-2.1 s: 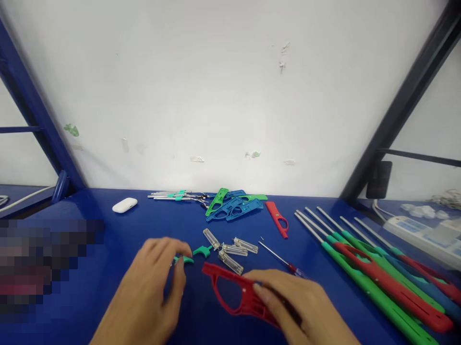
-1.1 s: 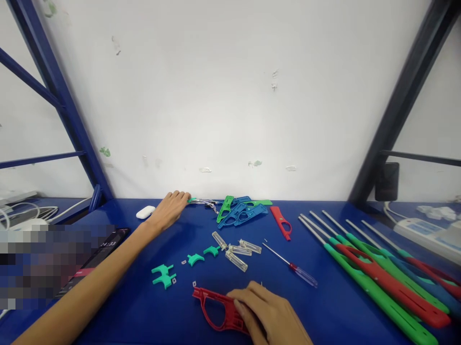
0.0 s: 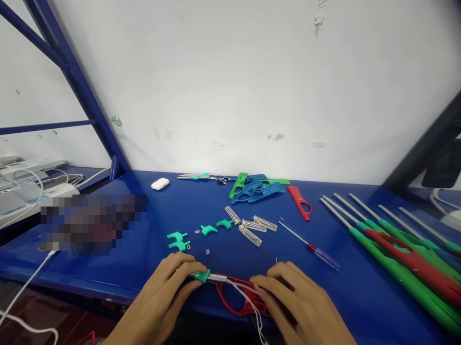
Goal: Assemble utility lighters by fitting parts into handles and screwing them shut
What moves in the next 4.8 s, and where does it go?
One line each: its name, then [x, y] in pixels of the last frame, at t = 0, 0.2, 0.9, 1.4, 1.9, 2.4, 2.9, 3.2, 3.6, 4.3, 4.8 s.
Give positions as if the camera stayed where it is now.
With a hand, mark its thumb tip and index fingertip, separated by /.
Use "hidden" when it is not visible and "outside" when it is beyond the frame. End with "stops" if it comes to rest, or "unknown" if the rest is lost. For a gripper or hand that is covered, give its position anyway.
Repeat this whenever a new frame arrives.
left hand: [195, 276]/[207, 274] [192, 273]/[204, 278] [203, 271]/[205, 278] [197, 273]/[213, 275] [190, 278]/[216, 277] [190, 278]/[215, 280] [218, 274]/[232, 278] [223, 280]/[239, 280] [221, 277]/[236, 283] [219, 275]/[236, 277] [218, 274]/[238, 273]
right hand: [268, 287]/[251, 283] [267, 287]/[251, 283] [267, 286]/[251, 284] [267, 282]/[252, 283] [265, 283]/[251, 284] [262, 283]/[249, 282] [266, 280]/[254, 276] [253, 323]/[269, 308] [258, 302]/[266, 305] [275, 293]/[261, 294] [270, 300]/[260, 296]

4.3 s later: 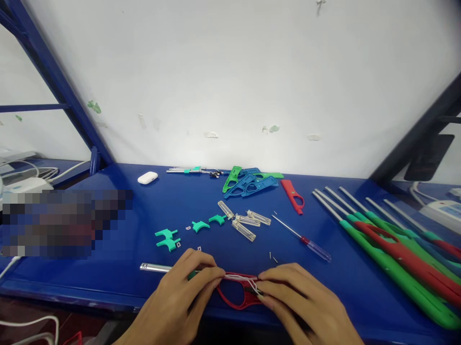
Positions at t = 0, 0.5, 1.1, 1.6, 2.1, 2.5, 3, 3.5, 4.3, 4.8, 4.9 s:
red lighter handle half: [252, 292] [253, 292] [253, 291] [254, 291] [253, 292] [253, 291] [255, 290] [258, 290] stops
metal nozzle tube with teal collar and wires: [197, 274] [197, 273] [199, 273] [200, 271] [200, 272] [201, 270] [201, 270] stops
teal plastic trigger: [200, 225] [200, 225] [200, 225] [207, 229] [232, 287] [231, 288] [238, 288] [242, 288] [243, 283] stops
left hand: [211, 274]/[229, 275] [209, 273]/[231, 272] [202, 243]/[208, 235] [206, 231]/[207, 227] [226, 281]/[235, 284] [213, 278]/[219, 294] [202, 284]/[229, 280] [213, 281]/[233, 285] [224, 267]/[237, 280] [226, 271]/[237, 284] [226, 272]/[237, 285]

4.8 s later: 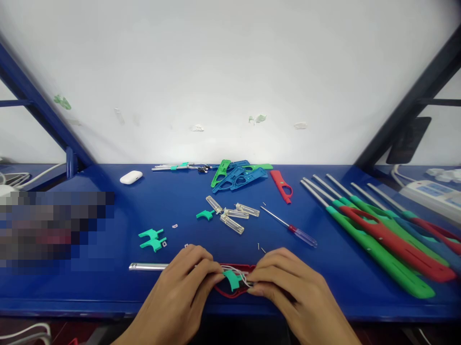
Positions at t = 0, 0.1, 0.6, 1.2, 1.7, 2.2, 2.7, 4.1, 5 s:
red lighter handle half: [246, 281] [246, 281] [246, 279] [250, 278] [250, 276] [251, 278] [252, 276] [255, 282] [256, 287]
metal nozzle tube with teal collar and wires: [189, 267] [189, 267] [189, 268] [190, 269] [192, 269] [192, 273] [192, 272] [193, 276] [198, 274]
teal plastic trigger: [232, 279] [232, 279] [235, 279] [236, 279] [236, 278] [239, 275] [241, 274] [243, 279] [244, 286]
left hand: [213, 267]/[223, 279] [213, 268]/[224, 281] [216, 266]/[226, 277] [218, 266]/[227, 279] [217, 267]/[233, 273] [221, 264]/[231, 272] [222, 262]/[232, 271] [220, 266]/[231, 277] [218, 270]/[231, 279]
right hand: [253, 283]/[246, 292] [253, 283]/[247, 292] [250, 279]/[251, 289] [253, 270]/[255, 282] [251, 277]/[255, 286] [254, 276]/[256, 284] [257, 271]/[259, 283] [260, 277]/[260, 289] [259, 287]/[260, 294]

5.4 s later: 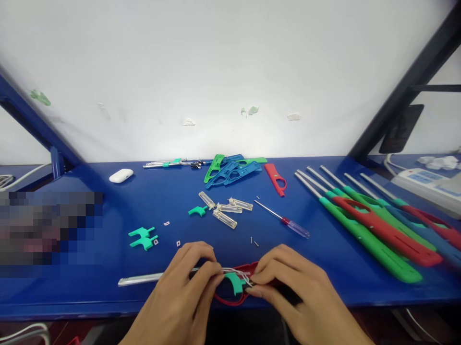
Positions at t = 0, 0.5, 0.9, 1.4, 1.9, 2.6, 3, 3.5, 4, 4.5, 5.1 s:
left hand: [208, 271]/[223, 279] [214, 277]/[225, 283] [209, 277]/[228, 275] [213, 275]/[227, 277] [217, 272]/[228, 275] [212, 276]/[228, 271] [215, 277]/[228, 272] [212, 281]/[226, 280] [229, 279]/[229, 282] [235, 284]/[228, 280] [216, 289]/[227, 277]
right hand: [250, 281]/[255, 293] [255, 281]/[250, 293] [253, 276]/[255, 290] [252, 277]/[253, 287] [253, 271]/[253, 282] [255, 276]/[255, 288] [258, 281]/[251, 286] [266, 288]/[252, 288] [262, 291]/[252, 288] [263, 292]/[249, 284] [265, 294]/[257, 294]

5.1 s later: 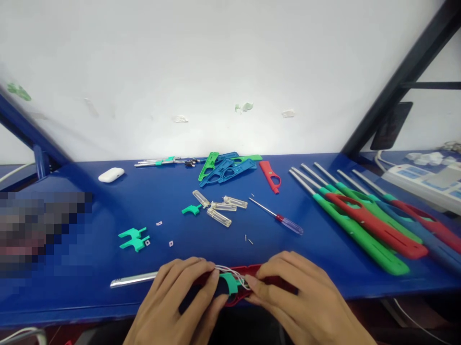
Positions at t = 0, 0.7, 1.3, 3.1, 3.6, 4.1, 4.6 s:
red lighter handle half: [248, 284] [225, 287] [224, 291] [242, 278] [218, 276] stops
metal nozzle tube with teal collar and wires: [184, 272] [182, 278] [182, 274] [190, 276] [181, 273] [173, 270] [173, 270]
teal plastic trigger: [230, 283] [227, 283] [226, 284] [231, 279] [225, 276] [220, 273] [220, 273]
left hand: [209, 289]/[221, 276] [179, 281]/[191, 274] [179, 278]/[196, 278] unknown
right hand: [258, 292]/[251, 292] [238, 296]/[233, 272] [238, 298]/[235, 278] [248, 266]/[248, 277] unknown

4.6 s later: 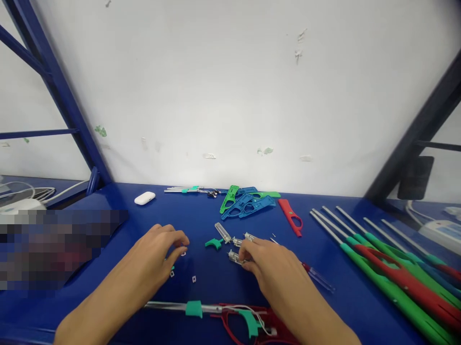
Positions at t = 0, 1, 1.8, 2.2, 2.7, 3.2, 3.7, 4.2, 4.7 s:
clear plastic fuel tank: [241, 261] [240, 267] [242, 248] [236, 250] [236, 252] [234, 255] [232, 256] [223, 253] [227, 253]
small square metal clip: [194, 279] [198, 273] [214, 244] [217, 247] [217, 251] [216, 251] [215, 251] [212, 251] [217, 252]
left hand: [182, 244]/[187, 250] [194, 266]/[196, 273] [217, 241]/[208, 255] [219, 252]/[213, 261] [222, 246]/[212, 268] [220, 243]/[210, 268] [218, 239]/[207, 267] [215, 241]/[197, 268] [221, 243]/[205, 269]
right hand: [251, 259]/[242, 265] [271, 283]/[235, 251] [266, 255]/[236, 228] [235, 255]/[221, 256] [236, 256]/[218, 250] [236, 256]/[218, 249] [236, 259]/[217, 250] [247, 254]/[215, 242] [253, 255]/[222, 251]

